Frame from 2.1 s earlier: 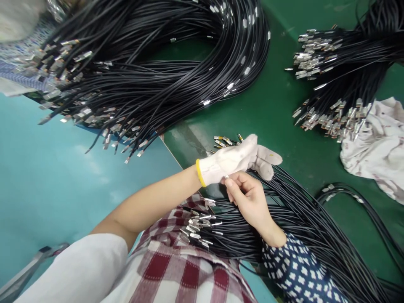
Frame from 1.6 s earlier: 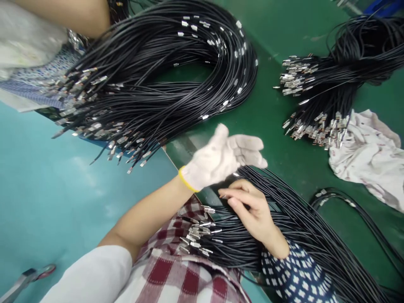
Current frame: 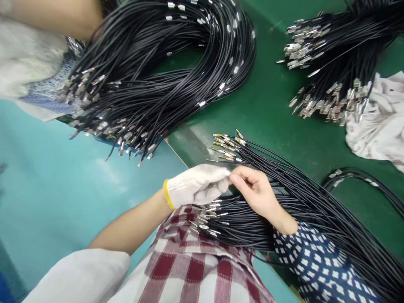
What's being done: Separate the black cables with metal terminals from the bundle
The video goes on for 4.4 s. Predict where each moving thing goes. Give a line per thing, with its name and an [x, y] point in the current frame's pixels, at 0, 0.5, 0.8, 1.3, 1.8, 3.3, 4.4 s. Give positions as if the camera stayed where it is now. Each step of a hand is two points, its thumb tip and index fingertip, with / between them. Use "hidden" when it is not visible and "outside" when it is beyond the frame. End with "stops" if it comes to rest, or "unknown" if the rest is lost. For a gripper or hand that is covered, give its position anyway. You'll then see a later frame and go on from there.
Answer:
black cable with metal terminal: [230, 175] [230, 176] [231, 175] [239, 167] [241, 168] hidden hidden
black cable with metal terminal: hidden hidden hidden hidden hidden [217, 167] [225, 168]
left hand: [232, 170]/[224, 187] [234, 172]/[223, 188] [234, 169]/[228, 186] [245, 158]/[236, 176] [245, 160]/[236, 178] [212, 162]/[213, 169] [225, 158]/[223, 168]
right hand: [229, 174]/[229, 186] [229, 175]/[230, 188] [231, 174]/[231, 188] [241, 171]/[234, 179] [241, 171]/[235, 180] [219, 169]/[216, 174] [225, 166]/[223, 179]

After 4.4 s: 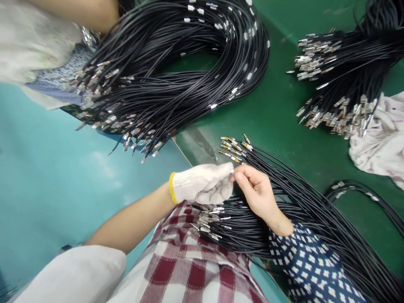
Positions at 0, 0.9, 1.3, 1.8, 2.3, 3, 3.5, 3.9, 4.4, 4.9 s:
left hand: [234, 162]/[230, 172] [236, 166]/[234, 172] [234, 162]/[233, 165] [233, 163]/[233, 173] [223, 178]/[226, 176] [228, 166]/[229, 176] [228, 167]/[230, 174] [236, 165]/[233, 177] [251, 164]/[254, 169] [252, 162]/[256, 170]
right hand: [235, 170]/[231, 183] [236, 173]/[233, 182] [237, 172]/[232, 179] [238, 171]/[231, 178] [246, 179]/[239, 177] [242, 178]/[238, 177] [237, 173]/[234, 183] [237, 173]/[236, 184] [242, 173]/[239, 182] [243, 172]/[239, 180]

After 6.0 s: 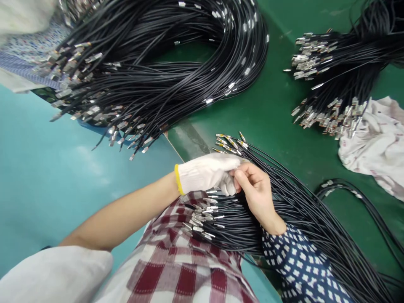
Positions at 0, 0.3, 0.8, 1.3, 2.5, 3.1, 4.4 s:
black cable with metal terminal: [236, 170] [235, 170] [229, 168] [227, 168] [226, 168] [225, 171] hidden
left hand: [247, 162]/[239, 176] [246, 162]/[236, 174] [267, 130]/[276, 150] unknown
right hand: [235, 170]/[236, 182] [234, 169]/[235, 180] [227, 171]/[227, 177] [225, 168]/[226, 178] [224, 170]/[224, 179] [224, 170]/[230, 182] [221, 195]/[215, 191]

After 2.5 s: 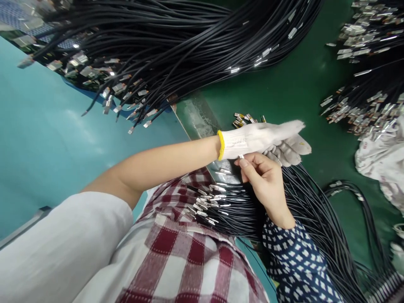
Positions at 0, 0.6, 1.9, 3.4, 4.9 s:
black cable with metal terminal: hidden hidden hidden [264, 165] [249, 175]
left hand: [299, 123]/[308, 151] [305, 132]/[303, 150] [250, 64]/[274, 90] [254, 151]/[258, 150] [242, 173]/[249, 168]
right hand: [240, 159]/[239, 169] [240, 160]/[245, 174] [233, 185]/[225, 180] [284, 180]/[283, 180] [250, 177]/[245, 192]

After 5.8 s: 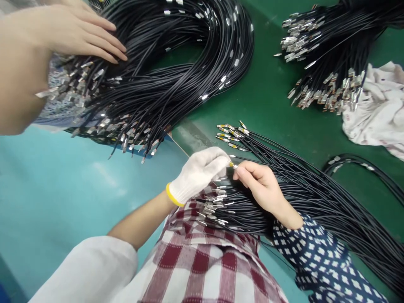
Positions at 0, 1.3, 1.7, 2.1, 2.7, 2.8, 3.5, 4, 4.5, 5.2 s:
black cable with metal terminal: [234, 167] [237, 162] [238, 160] [238, 160] [227, 163] [228, 164] [231, 159] [231, 161] [230, 158] [232, 157]
left hand: [226, 156]/[229, 164] [242, 153]/[246, 148] [239, 151]/[255, 161] [238, 152]/[244, 163] [268, 120]/[278, 138] [269, 116]/[280, 137] [258, 118]/[282, 138] [261, 117]/[281, 137] [263, 117]/[275, 141] [255, 114]/[271, 136]
right hand: [237, 168]/[235, 181] [238, 163]/[233, 177] [237, 160]/[235, 176] [236, 160]/[236, 177] [228, 164]/[227, 180] [228, 163]/[227, 180] [229, 160]/[227, 173] [229, 160]/[229, 174] [228, 157]/[226, 172] [232, 157]/[227, 169]

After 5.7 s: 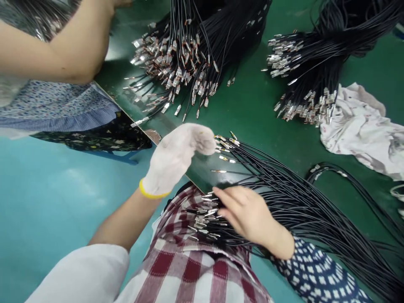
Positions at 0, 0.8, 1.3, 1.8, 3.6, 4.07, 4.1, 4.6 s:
black cable with metal terminal: [225, 172] [227, 178] [223, 179] [232, 177] [223, 175] stops
left hand: [193, 125]/[212, 137] [214, 174]/[216, 180] [219, 176]/[217, 182] [230, 167]/[226, 177] unknown
right hand: [221, 201]/[216, 187] [231, 181]/[230, 175] [226, 181]/[225, 189] [232, 179]/[228, 186] [221, 175]/[219, 185] [224, 176]/[220, 181] [224, 177]/[220, 181] [222, 175]/[222, 185]

